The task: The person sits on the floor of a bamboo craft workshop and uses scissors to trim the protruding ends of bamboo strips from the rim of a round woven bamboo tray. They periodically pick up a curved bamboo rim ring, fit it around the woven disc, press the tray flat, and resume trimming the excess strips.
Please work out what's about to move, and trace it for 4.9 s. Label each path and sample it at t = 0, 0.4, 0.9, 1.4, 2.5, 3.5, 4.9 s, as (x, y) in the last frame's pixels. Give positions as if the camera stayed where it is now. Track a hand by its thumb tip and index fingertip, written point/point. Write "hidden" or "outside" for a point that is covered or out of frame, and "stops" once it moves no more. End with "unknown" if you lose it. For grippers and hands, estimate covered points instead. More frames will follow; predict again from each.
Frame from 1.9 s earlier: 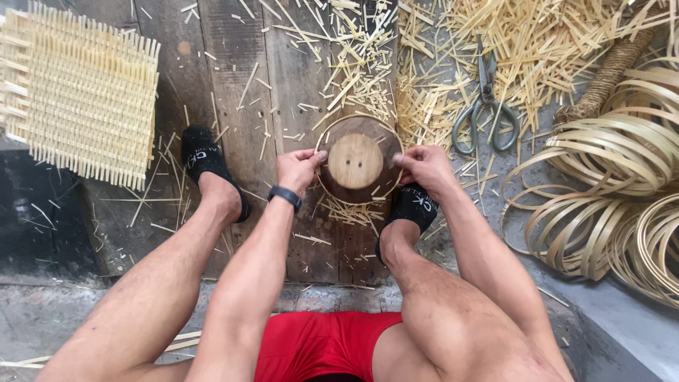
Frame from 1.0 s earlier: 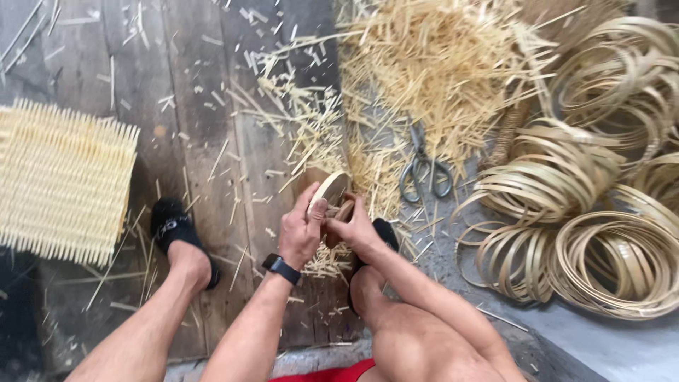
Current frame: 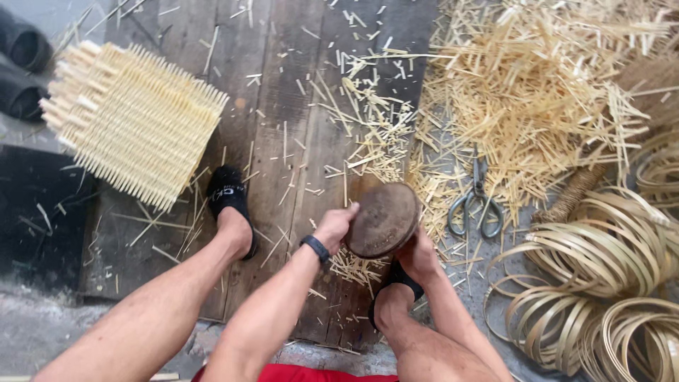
round wooden mold with knob: (383, 220) (352, 195) (352, 195) (352, 195) hidden hidden hidden
woven bamboo mat: (143, 124) (143, 124) (144, 114) (149, 119) (349, 209) stops
bamboo rim ring: hidden hidden hidden hidden hidden outside (364, 211)
left hand: (351, 199)/(351, 208) (266, 158)/(253, 137) (194, 171)/(157, 142) (96, 127)/(75, 98) (307, 209)/(303, 200) (275, 177)/(260, 157) (309, 163)/(307, 183)
right hand: (418, 218)/(394, 210) (383, 215)/(378, 208) (396, 218)/(389, 217) (398, 216)/(391, 216) (398, 221)/(412, 211) outside (442, 186)/(429, 209)

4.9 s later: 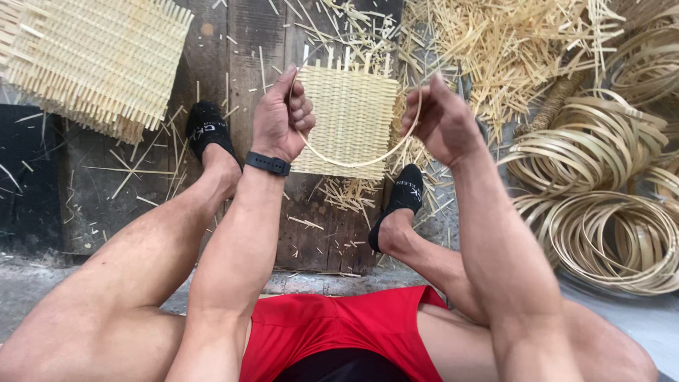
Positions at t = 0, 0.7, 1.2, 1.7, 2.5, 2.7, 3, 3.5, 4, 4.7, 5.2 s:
round wooden mold with knob: hidden hidden hidden hidden hidden hidden hidden hidden hidden (332, 133) (348, 141)
woven bamboo mat: (342, 121) (342, 121) (342, 121) (342, 121) (339, 120) (343, 118) (349, 117) (341, 118) (344, 117) (344, 123) (358, 127)
bamboo rim ring: (355, 115) (344, 116) (340, 127) (340, 128) (341, 130) (345, 130) (348, 130) (342, 133) (342, 124) hidden hidden
large metal scissors: (461, 120) (461, 120) (461, 120) (461, 120) (461, 120) (461, 120) (461, 120) (461, 120) (461, 120) (456, 121) (459, 153)
left hand: (292, 69)/(293, 92) (294, 100)/(294, 96) (300, 125)/(295, 118) (300, 125)/(294, 120) (297, 120)/(289, 117) (338, 92)/(339, 84) (342, 90)/(343, 88) (338, 88)/(337, 97) (352, 108)/(343, 87) (357, 144)/(324, 109) (366, 166)/(371, 113)
right hand: (433, 75)/(421, 104) (394, 115)/(395, 111) (381, 129)/(384, 123) (381, 129)/(385, 124) (368, 136)/(382, 117) (325, 178)/(328, 123) (318, 162)/(318, 126) (356, 92)/(355, 94) (455, 90)/(452, 91) (443, 154)/(467, 141) (443, 178)/(440, 174)

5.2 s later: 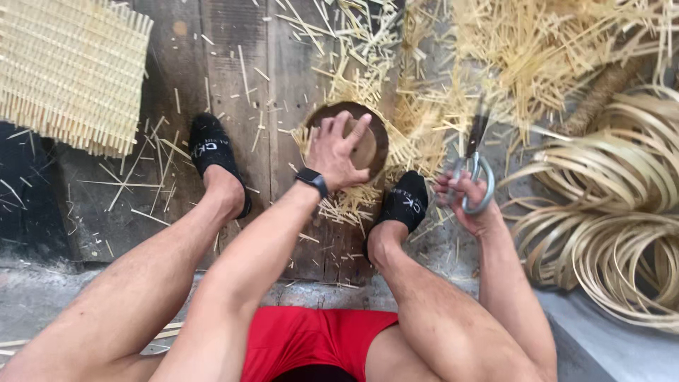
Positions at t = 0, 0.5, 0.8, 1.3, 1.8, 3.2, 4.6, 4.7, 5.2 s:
large metal scissors: (473, 159) (488, 147) (482, 128) (409, 153) (410, 140) (420, 136) (414, 135) stops
fringed woven bamboo offcut: hidden hidden hidden hidden hidden (355, 109) (317, 65) (321, 67) (338, 83)
left hand: (364, 174)/(368, 116) (366, 168)/(350, 123) (368, 165)/(357, 119) (367, 173)/(366, 129) (356, 181)/(365, 140) (366, 175)/(340, 119) (366, 176)/(352, 120) (363, 178)/(356, 121) (362, 177)/(367, 127)
right hand: (454, 184)/(452, 177) (478, 146)/(485, 145) (463, 147)/(476, 156) (419, 172)/(443, 157) (421, 148)/(437, 145) (437, 140)/(448, 138) (426, 149)/(446, 138) (422, 149)/(441, 137) (428, 145)/(438, 143)

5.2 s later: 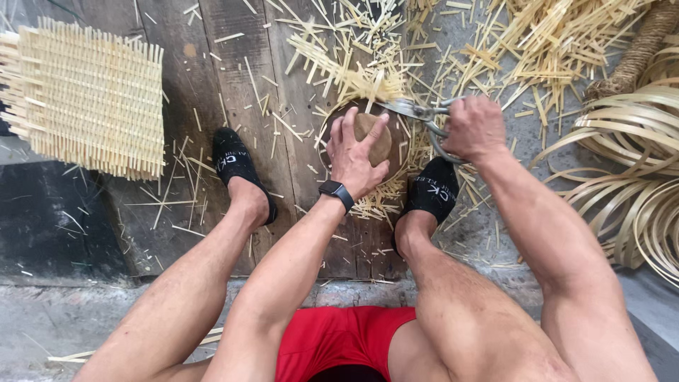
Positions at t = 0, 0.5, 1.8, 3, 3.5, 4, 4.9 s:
round wooden mold with knob: (364, 141) (364, 144) (374, 160) (368, 133) (362, 144) (378, 141) (424, 144)
woven bamboo mat: hidden hidden hidden hidden hidden (349, 140) outside
bamboo rim ring: (364, 141) (364, 144) (373, 161) (369, 133) (359, 144) (349, 140) outside
large metal scissors: (431, 116) (438, 120) (507, 82) stops
fringed woven bamboo offcut: (348, 72) (363, 84) (367, 35) stops
left hand: (385, 167)/(383, 114) (378, 175)/(390, 123) (372, 112)/(363, 112) (339, 164)/(344, 163) (330, 159)/(332, 153) (312, 132)/(325, 143) (243, 76)/(251, 68)
right hand: (453, 124)/(464, 119) (454, 124)/(467, 119) (406, 144)/(409, 144) (404, 154)/(402, 158) (388, 158)/(412, 125) (395, 149)/(395, 127) (472, 145)/(440, 131)

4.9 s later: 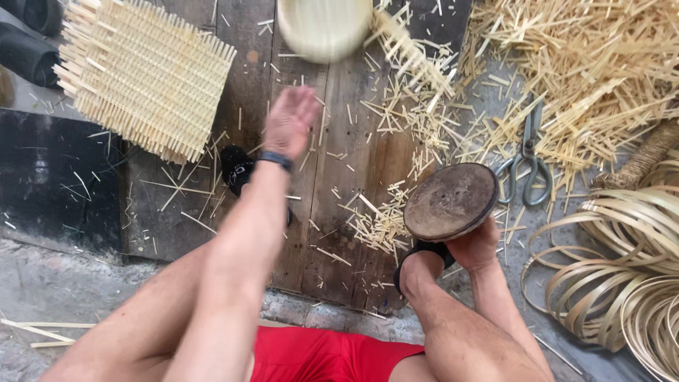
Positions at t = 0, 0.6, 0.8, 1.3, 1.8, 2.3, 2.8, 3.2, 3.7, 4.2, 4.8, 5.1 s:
round wooden mold with knob: (451, 202) (384, 163) (370, 164) (370, 164) (370, 164) (370, 164) hidden hidden hidden hidden hidden hidden
woven bamboo mat: (151, 80) (151, 80) (151, 80) (151, 80) (151, 80) (216, 47) (378, 160) (373, 160) (375, 173) (378, 181) stops
fringed woven bamboo offcut: (412, 55) (412, 55) (412, 55) (429, 40) hidden hidden hidden hidden hidden hidden hidden hidden
left hand: (295, 99)/(303, 94) (349, 151)/(350, 148) (332, 127)/(310, 110) (467, 71)/(423, 37) (274, 95)/(221, 41) (241, 112)/(228, 74) (337, 175)/(322, 151) (330, 157)/(322, 147) (327, 171)/(310, 150) (281, 148)/(261, 137) (298, 139)/(282, 119) (302, 143)/(289, 125)
right hand: (489, 211)/(460, 191) (412, 185)/(399, 189) (415, 187)/(408, 192) (416, 237)/(416, 228) (416, 223)/(416, 217) (425, 204)/(425, 203) (413, 169)/(418, 162) (415, 170)/(425, 160) (433, 188)/(447, 176) outside outside outside

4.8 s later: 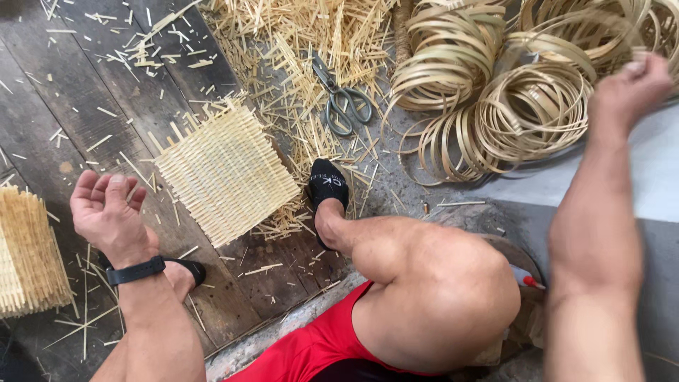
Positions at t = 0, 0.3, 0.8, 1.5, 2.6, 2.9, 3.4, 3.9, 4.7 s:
bamboo rim ring: (578, 62) (561, 62) (575, 37) hidden (199, 153) (221, 168) (200, 142) (235, 163) (239, 163)
left hand: (119, 179)/(94, 174) (121, 178)/(100, 173) (144, 167)/(130, 160) (266, 133)/(292, 123) (117, 132)/(125, 160) (149, 139)/(149, 160) (130, 152)/(139, 151) (203, 184)/(193, 177) (208, 184)/(199, 183)
right hand: (634, 64)/(634, 53) (628, 43)/(625, 28) (648, 18)/(630, 26) (465, 3)/(450, 39) (214, 74)/(250, 101) (215, 94)/(255, 110) (242, 118)/(236, 113) (264, 136)/(261, 127) (265, 136)/(266, 128)

